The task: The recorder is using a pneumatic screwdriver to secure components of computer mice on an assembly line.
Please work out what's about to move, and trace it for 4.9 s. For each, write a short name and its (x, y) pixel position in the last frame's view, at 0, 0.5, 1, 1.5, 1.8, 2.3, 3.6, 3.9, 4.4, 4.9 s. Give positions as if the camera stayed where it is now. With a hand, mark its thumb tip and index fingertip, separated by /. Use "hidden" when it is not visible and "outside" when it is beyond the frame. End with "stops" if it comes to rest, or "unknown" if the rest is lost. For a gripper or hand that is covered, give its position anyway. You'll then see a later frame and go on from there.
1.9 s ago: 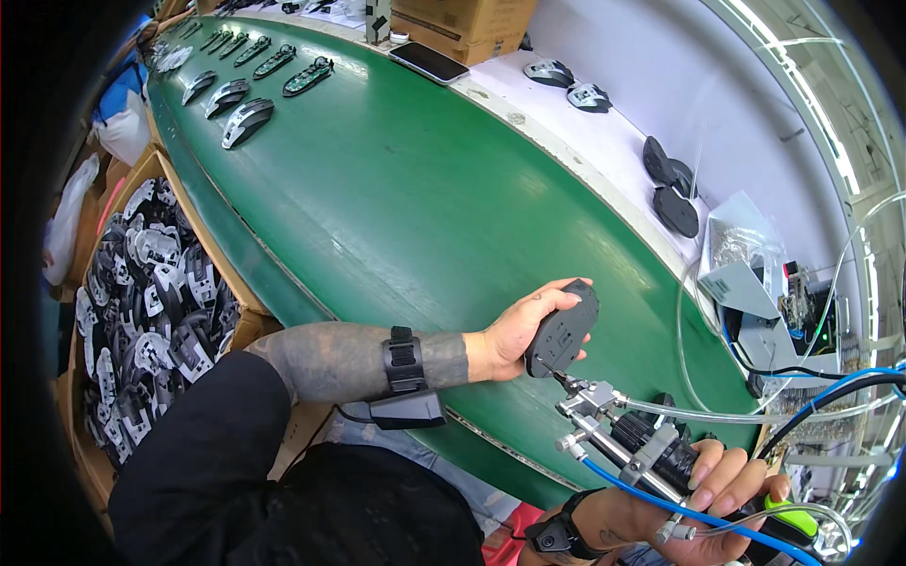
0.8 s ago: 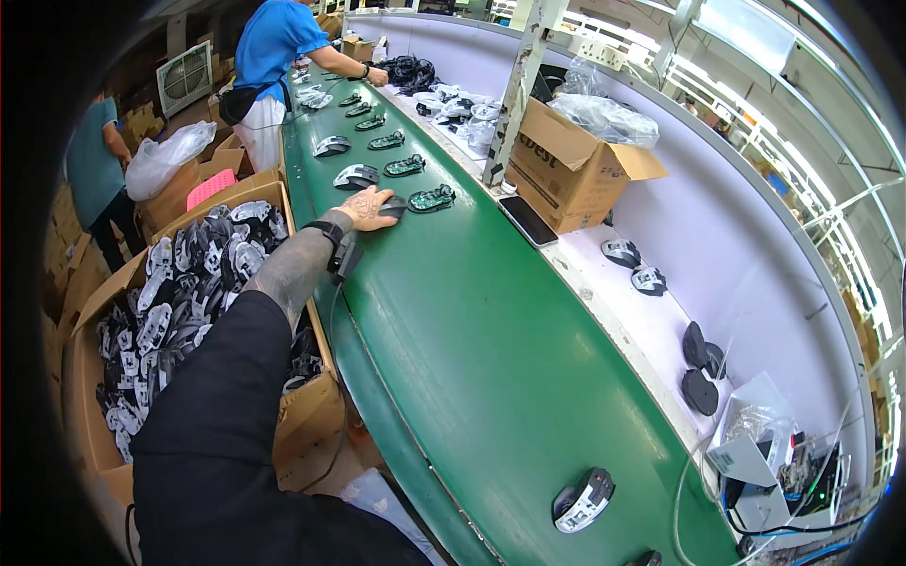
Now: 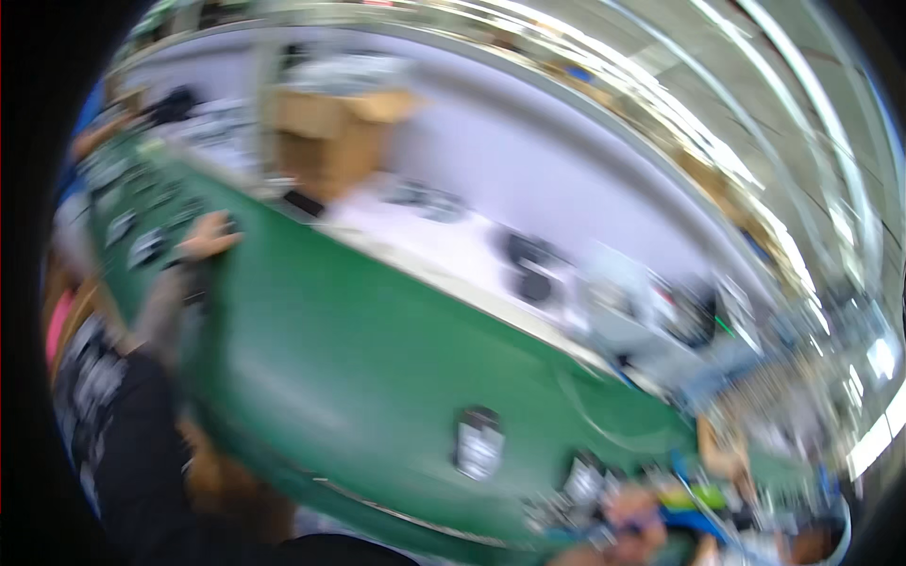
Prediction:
black pneumatic screwdriver: (623, 509) (684, 489) (656, 504) (646, 502) (637, 504) (692, 521) (638, 508) (636, 511) (634, 506) (607, 507)
black and silver mouse top shell: (222, 229) (460, 408) (439, 454) (444, 466) (450, 467) (451, 462) (451, 468) (450, 466) (449, 460) (426, 421)
black mouse base with circuit board: (226, 226) (449, 395) (435, 449) (450, 463) (451, 465) (445, 456) (457, 467) (456, 466) (457, 459) (440, 419)
left hand: (235, 239)/(231, 220) (452, 348)/(471, 342) (434, 420)/(456, 403) (456, 441)/(480, 422) (456, 441)/(483, 424) (439, 419)/(451, 403) (465, 443)/(488, 430) (464, 443)/(484, 429) (464, 435)/(478, 417) (434, 392)/(452, 378)
right hand: (620, 473)/(612, 448) (650, 474)/(665, 457) (658, 484)/(630, 476) (687, 513)/(694, 467) (666, 504)/(669, 475) (661, 499)/(675, 477) (689, 520)/(691, 479) (688, 519)/(690, 477) (695, 517)/(689, 480) (667, 541)/(665, 482)

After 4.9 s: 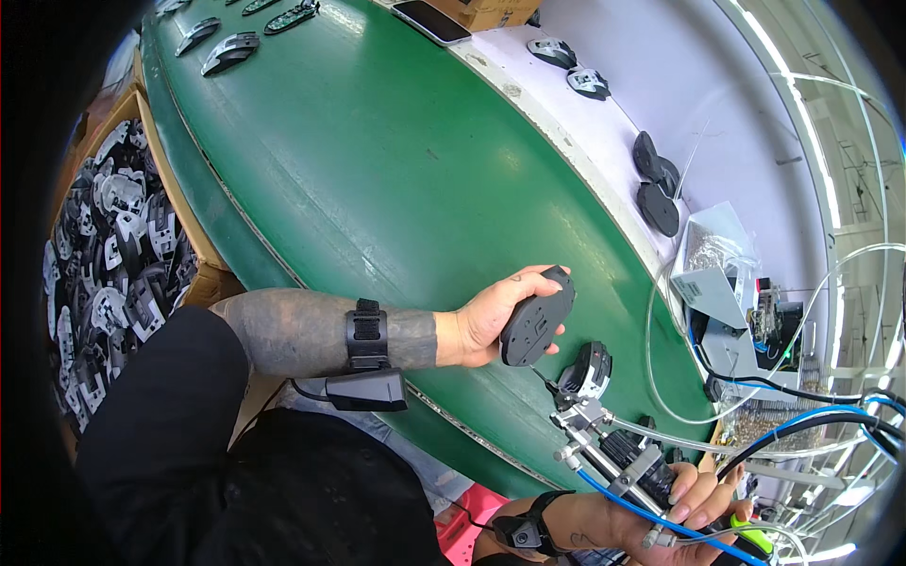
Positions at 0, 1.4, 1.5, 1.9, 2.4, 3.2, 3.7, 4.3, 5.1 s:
black pneumatic screwdriver: (672, 492) (657, 478) (674, 487) (756, 477) (711, 456) (686, 437) (686, 437) (698, 468) (720, 521)
black and silver mouse top shell: (537, 317) (539, 333) (539, 315) (534, 290) (534, 288) (540, 311) (546, 316) (546, 318) (569, 344)
black mouse base with circuit board: (537, 317) (539, 333) (538, 320) (533, 295) (533, 293) (540, 316) (547, 321) (546, 323) (569, 350)
left hand: (552, 285)/(567, 278) (561, 310)/(572, 300) (559, 323)/(569, 294) (525, 288)/(551, 250) (514, 293)/(538, 260) (510, 308)/(538, 283) (503, 310)/(535, 294) (501, 320)/(543, 302) (511, 321)/(555, 304)
right hand: (726, 554)/(759, 498) (717, 550)/(744, 501) (702, 525)/(724, 483) (678, 463)/(725, 473) (583, 455)/(594, 454) (579, 452)/(597, 458) (573, 446)/(597, 452) (572, 451)/(601, 453) (557, 448)/(594, 448)

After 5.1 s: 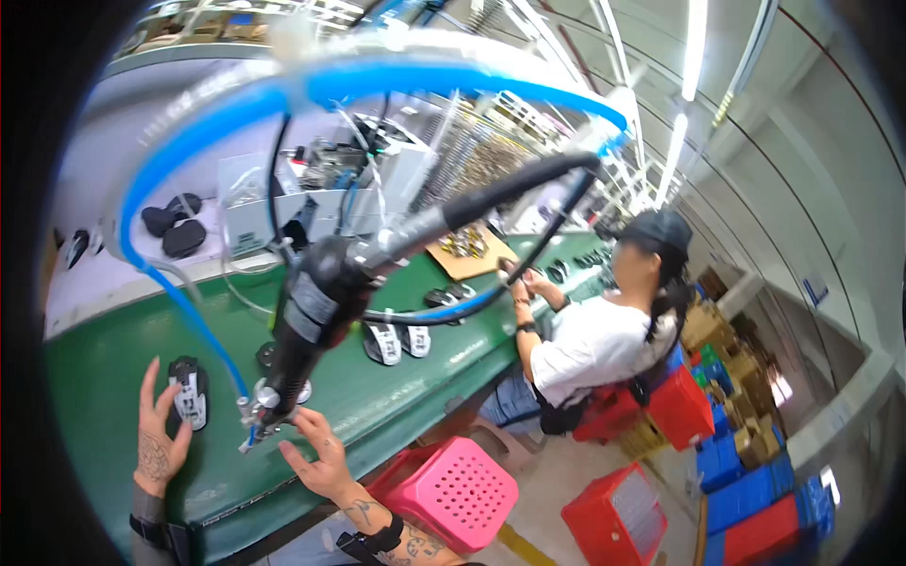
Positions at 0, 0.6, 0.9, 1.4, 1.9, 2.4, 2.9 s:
left hand: (179, 429)/(172, 391) outside outside outside outside outside unknown
right hand: (288, 443)/(293, 413) (352, 556)/(347, 546) outside (515, 553)/outside outside outside outside

